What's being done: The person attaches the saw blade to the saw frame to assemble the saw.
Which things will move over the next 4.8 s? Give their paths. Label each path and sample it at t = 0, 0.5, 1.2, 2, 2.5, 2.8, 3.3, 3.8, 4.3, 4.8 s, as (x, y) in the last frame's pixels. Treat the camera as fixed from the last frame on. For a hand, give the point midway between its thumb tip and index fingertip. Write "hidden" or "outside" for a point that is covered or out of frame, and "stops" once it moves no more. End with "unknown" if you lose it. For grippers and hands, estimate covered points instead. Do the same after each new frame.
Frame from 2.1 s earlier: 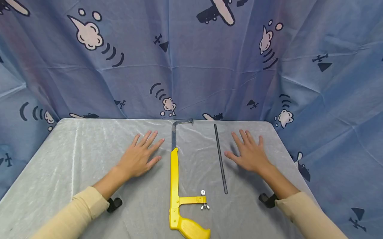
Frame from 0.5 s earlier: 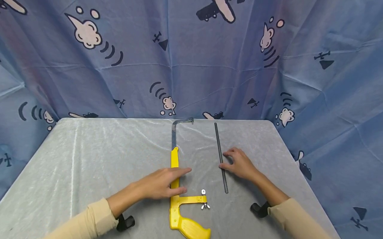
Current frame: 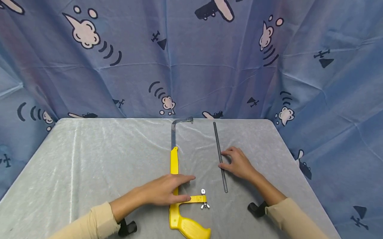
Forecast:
thin metal saw blade: (220, 156) (219, 156) (219, 156) (218, 156) (217, 156) (217, 156) (217, 156) (215, 157) (213, 157) (211, 154)
left hand: (200, 186) (201, 193) stops
right hand: (227, 159) (225, 158) (225, 158) (225, 156) (225, 155) (224, 155) (223, 154) (221, 155) (218, 154) (215, 150)

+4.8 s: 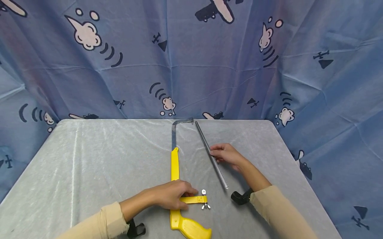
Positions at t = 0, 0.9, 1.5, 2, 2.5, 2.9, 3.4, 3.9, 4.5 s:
thin metal saw blade: (211, 155) (208, 153) (206, 153) (203, 154) (200, 155) stops
right hand: (216, 151) (212, 149) (211, 149) (208, 151) (206, 152) (205, 152) stops

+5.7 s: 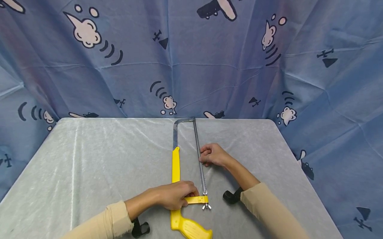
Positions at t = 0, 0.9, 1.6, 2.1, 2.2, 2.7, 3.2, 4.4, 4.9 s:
right hand: (206, 156) (210, 161) (217, 192) (216, 201) (217, 201) (217, 204) (217, 207) stops

